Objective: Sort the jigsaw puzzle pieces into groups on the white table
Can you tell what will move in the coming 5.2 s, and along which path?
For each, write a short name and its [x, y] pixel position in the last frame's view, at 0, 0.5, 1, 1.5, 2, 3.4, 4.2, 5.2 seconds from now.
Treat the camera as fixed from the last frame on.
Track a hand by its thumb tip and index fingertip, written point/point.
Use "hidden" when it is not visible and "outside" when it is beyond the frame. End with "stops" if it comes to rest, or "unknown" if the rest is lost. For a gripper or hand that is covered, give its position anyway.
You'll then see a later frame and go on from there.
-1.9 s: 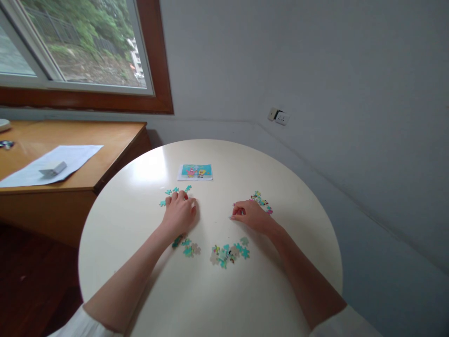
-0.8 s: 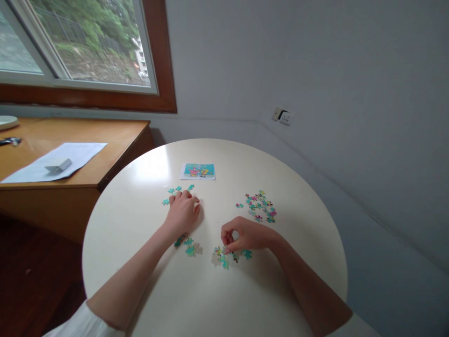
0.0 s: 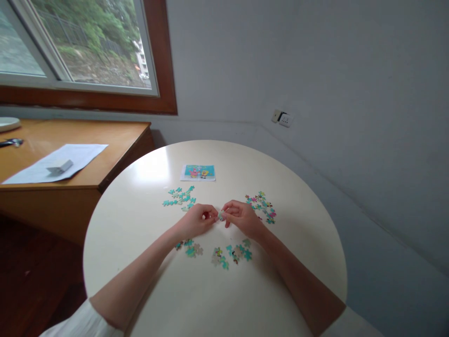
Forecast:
blue patterned puzzle piece: [221, 215] [219, 213] [218, 212] [221, 214] [239, 208] [241, 211] hidden hidden
teal puzzle piece: [222, 216] [228, 211] [227, 220] [227, 220] [228, 221] hidden [190, 205] [190, 205]
yellow-green patterned puzzle piece: [218, 252] [218, 252] [218, 252] [218, 252] [218, 252] [218, 251] [232, 218] [241, 213]
left hand: [216, 218]/[217, 224] [211, 215]/[212, 221] [212, 215]/[213, 220] [217, 217]/[218, 222] [225, 238]/[235, 229] [193, 202]/[195, 201] [217, 239]/[214, 237] [216, 231]/[206, 235]
right hand: [218, 216]/[223, 213] [227, 209]/[228, 209] [226, 207]/[223, 210] [222, 214]/[221, 214] [240, 210]/[238, 209] [218, 253]/[215, 251] [233, 217]/[234, 216] [241, 214]/[240, 213]

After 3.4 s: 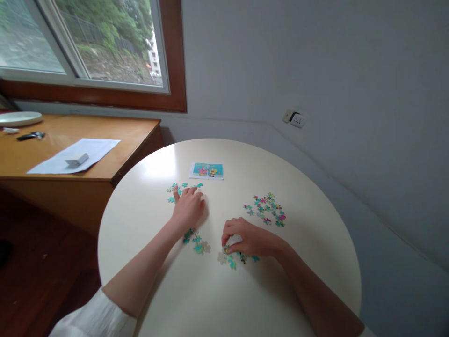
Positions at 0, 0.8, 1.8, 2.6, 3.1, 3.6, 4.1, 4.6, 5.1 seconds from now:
yellow-green patterned puzzle piece: [226, 250] [241, 218] [249, 214] hidden hidden hidden hidden hidden hidden
green and teal puzzle piece: hidden hidden hidden hidden hidden hidden hidden [192, 231] [211, 223]
left hand: [201, 200]/[204, 199] [226, 238]/[222, 236] [224, 230]/[215, 233] [220, 225]/[214, 231] [219, 219]/[214, 226] [194, 183]/[193, 191] [189, 179]/[186, 187] [191, 180]/[186, 189] [201, 189]/[194, 197]
right hand: [226, 252]/[223, 250] [241, 217]/[242, 216] [249, 215]/[249, 213] [253, 206]/[251, 208] [235, 222]/[233, 223] [222, 215]/[220, 216] [190, 210]/[185, 209] [189, 237]/[186, 232] [213, 225]/[210, 220]

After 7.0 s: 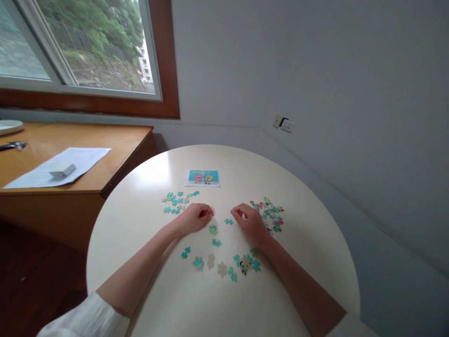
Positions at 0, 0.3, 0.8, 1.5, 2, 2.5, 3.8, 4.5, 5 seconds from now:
green and teal puzzle piece: [213, 229] [213, 229] [213, 229] [213, 229] [217, 228] [226, 217] [226, 217] hidden hidden
left hand: [208, 217]/[211, 220] [208, 214]/[214, 216] [229, 237]/[236, 228] [207, 208]/[201, 197] [205, 207]/[198, 195] [209, 209]/[209, 201] [217, 218]/[221, 213] [210, 216]/[214, 211] [209, 216]/[214, 212]
right hand: [233, 211]/[232, 217] [236, 215]/[231, 215] [238, 213]/[234, 213] [216, 236]/[209, 227] [217, 231]/[214, 227] [227, 218]/[225, 216] [233, 221]/[218, 214] [234, 214]/[243, 204] [233, 214]/[242, 203]

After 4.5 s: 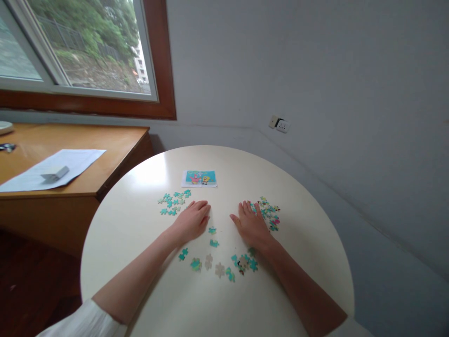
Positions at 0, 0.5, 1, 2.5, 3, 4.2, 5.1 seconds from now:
teal puzzle piece: [214, 243] [214, 243] [214, 243] [214, 243] [214, 243] [220, 223] hidden
left hand: [207, 217]/[212, 212] [207, 216]/[212, 213] [207, 217]/[211, 211] [206, 217]/[212, 212] [204, 214]/[212, 209] [209, 215]/[214, 209] [207, 213]/[201, 199]
right hand: [231, 215]/[240, 204] [231, 215]/[239, 204] [232, 210]/[236, 201] [229, 217]/[235, 206] [216, 230]/[219, 240] [222, 224]/[218, 219] [208, 264]/[204, 254]

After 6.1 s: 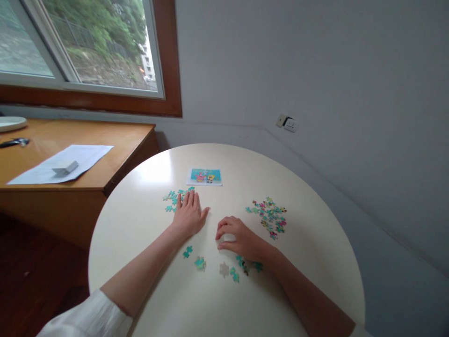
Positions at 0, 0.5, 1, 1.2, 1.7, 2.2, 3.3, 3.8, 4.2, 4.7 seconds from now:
pink puzzle piece with gray back: [218, 242] [226, 227] [226, 231] [226, 231] [226, 231] [226, 231] [226, 231] [226, 231] [226, 231] hidden
black patterned puzzle piece: [245, 269] [245, 269] [245, 269] [245, 268] [239, 257] [236, 221] stops
black, white and green puzzle piece: [242, 263] [242, 263] [242, 263] [242, 263] [236, 253] [236, 252] [238, 245] [241, 234] hidden hidden
teal puzzle piece: [239, 258] [239, 258] [239, 258] [239, 258] [233, 249] [234, 247] [234, 247] [234, 247] hidden hidden
right hand: [217, 247]/[217, 243] [220, 231]/[221, 230] [236, 255]/[235, 247] [244, 272]/[237, 255] [239, 255]/[240, 250] [235, 220]/[237, 223] [237, 253]/[235, 247] [237, 231]/[236, 231] [226, 248]/[227, 242] [219, 274]/[221, 267]

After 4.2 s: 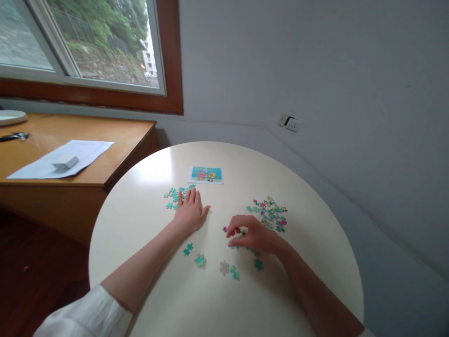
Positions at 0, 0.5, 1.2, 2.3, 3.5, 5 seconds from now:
multicolored puzzle piece with gray back: [224, 267] [223, 265] [217, 240] hidden hidden [218, 238]
teal puzzle piece: [201, 260] [201, 260] [201, 260] [207, 244] [208, 249] [208, 249]
green and yellow puzzle piece: [201, 262] [201, 262] [201, 262] [210, 247] [216, 262] [216, 261]
right hand: [227, 246]/[228, 240] [220, 272]/[222, 265] [210, 245]/[216, 245] [206, 246]/[205, 242] [213, 257]/[215, 258] [244, 210]/[238, 198]

